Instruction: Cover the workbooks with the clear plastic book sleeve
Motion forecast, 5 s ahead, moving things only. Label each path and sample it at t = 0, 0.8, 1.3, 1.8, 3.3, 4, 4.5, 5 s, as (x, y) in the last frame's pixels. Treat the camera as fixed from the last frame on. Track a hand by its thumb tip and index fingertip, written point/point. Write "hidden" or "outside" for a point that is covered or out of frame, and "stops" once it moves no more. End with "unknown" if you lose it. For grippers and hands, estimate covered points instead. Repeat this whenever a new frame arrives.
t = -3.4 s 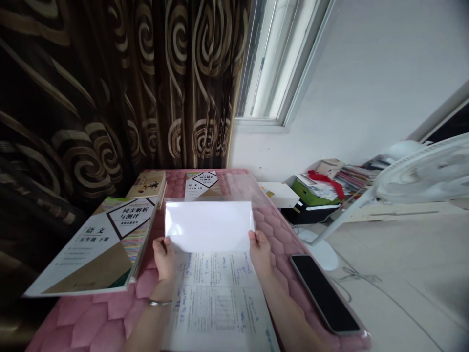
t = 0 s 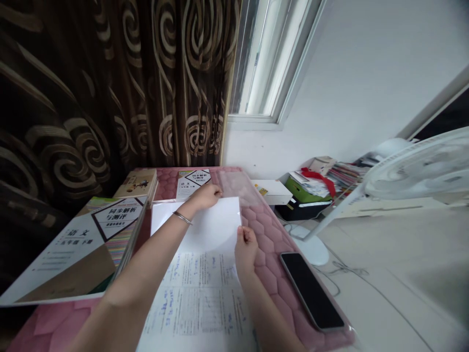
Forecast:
left hand: (219, 194)/(222, 199) (217, 195)/(221, 199) (219, 204)/(220, 200) (207, 198)/(206, 193) (156, 237)/(158, 242) stops
right hand: (241, 228)/(238, 230) (241, 234)/(238, 238) (240, 233)/(237, 235) (239, 232)/(241, 235) (186, 215)/(182, 212) (167, 195)/(172, 202) (161, 197)/(168, 203) (163, 198)/(170, 204)

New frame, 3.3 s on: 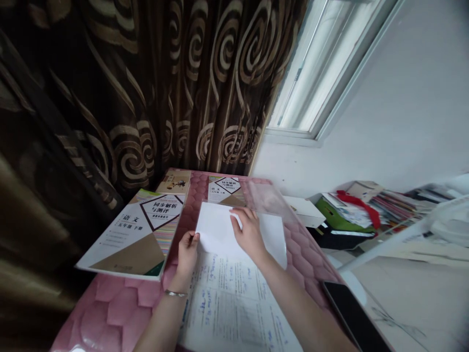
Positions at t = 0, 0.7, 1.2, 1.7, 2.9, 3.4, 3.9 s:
left hand: (199, 234)/(198, 239) (198, 233)/(197, 241) (198, 233)/(196, 239) (199, 231)/(196, 239) (202, 228)/(200, 231) (202, 222)/(201, 225) unknown
right hand: (231, 217)/(226, 215) (212, 196)/(215, 203) (207, 197)/(213, 203) (208, 198)/(214, 205) (277, 211)/(274, 209) unknown

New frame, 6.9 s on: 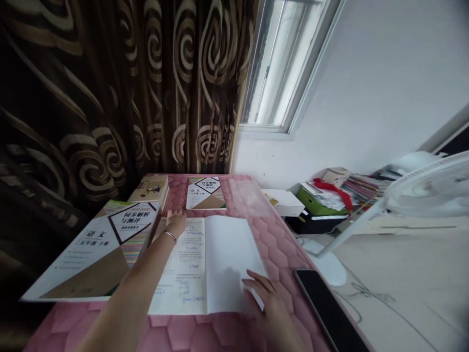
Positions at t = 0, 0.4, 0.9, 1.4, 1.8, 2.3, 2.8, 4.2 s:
blue and white math workbook in clear sleeve: (205, 262) (205, 266) (206, 262) (196, 260) (174, 258) (176, 255) stops
left hand: (185, 218)/(185, 217) (160, 284)/(162, 274) (148, 295)/(142, 289) (142, 273)/(153, 263) (106, 268)/(109, 259) (202, 279)/(196, 258) (234, 297)/(228, 266) (241, 304)/(231, 269)
right hand: (249, 291)/(240, 285) (255, 280)/(252, 274) (258, 262)/(260, 262) (247, 259)/(248, 264) (227, 259)/(227, 253) (232, 265)/(226, 256) (234, 273)/(226, 257) (228, 243)/(223, 230)

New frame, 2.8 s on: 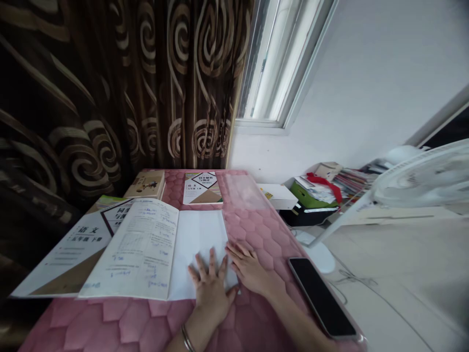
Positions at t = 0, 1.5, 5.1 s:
blue and white math workbook in clear sleeve: (174, 249) (174, 248) (204, 239)
left hand: (231, 286)/(225, 258) (238, 292)/(228, 260) (177, 241)/(176, 230)
right hand: (231, 264)/(223, 249) (225, 236)/(220, 223) (228, 231)/(228, 224)

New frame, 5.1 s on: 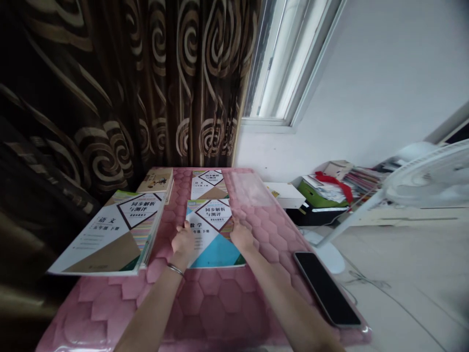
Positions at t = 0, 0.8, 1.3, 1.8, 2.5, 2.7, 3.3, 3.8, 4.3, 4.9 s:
left hand: (186, 233)/(185, 223) (192, 245)/(198, 234) (196, 259)/(203, 243) (187, 256)/(194, 242) (202, 272)/(205, 273) (191, 270)/(192, 272) (186, 270)/(188, 272) (203, 265)/(205, 262) (182, 265)/(185, 263) (181, 253)/(187, 250)
right hand: (235, 225)/(234, 218) (238, 247)/(231, 238) (235, 263)/(227, 249) (242, 263)/(232, 251) (207, 273)/(206, 270) (225, 270)/(223, 268) (246, 269)/(240, 267) (217, 264)/(216, 261) (238, 266)/(235, 263) (231, 223)/(234, 213)

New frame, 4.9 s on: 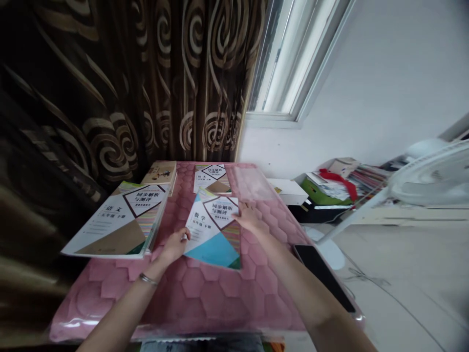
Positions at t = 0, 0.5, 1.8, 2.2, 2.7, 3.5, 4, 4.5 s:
blue and white math workbook in clear sleeve: (214, 229) (210, 226) (214, 212) stops
left hand: (184, 241)/(189, 238) (180, 216)/(182, 212) (188, 216)/(190, 210) (180, 223)/(184, 217) (192, 230)/(197, 233) (181, 228)/(183, 232) (179, 227)/(181, 233) (213, 230)/(214, 235)
right hand: (232, 215)/(235, 205) (239, 212)/(244, 213) (243, 217)/(243, 212) (249, 216)/(245, 213) (198, 234)/(196, 233) (247, 232)/(243, 231) (251, 232)/(247, 231) (243, 222)/(245, 229)

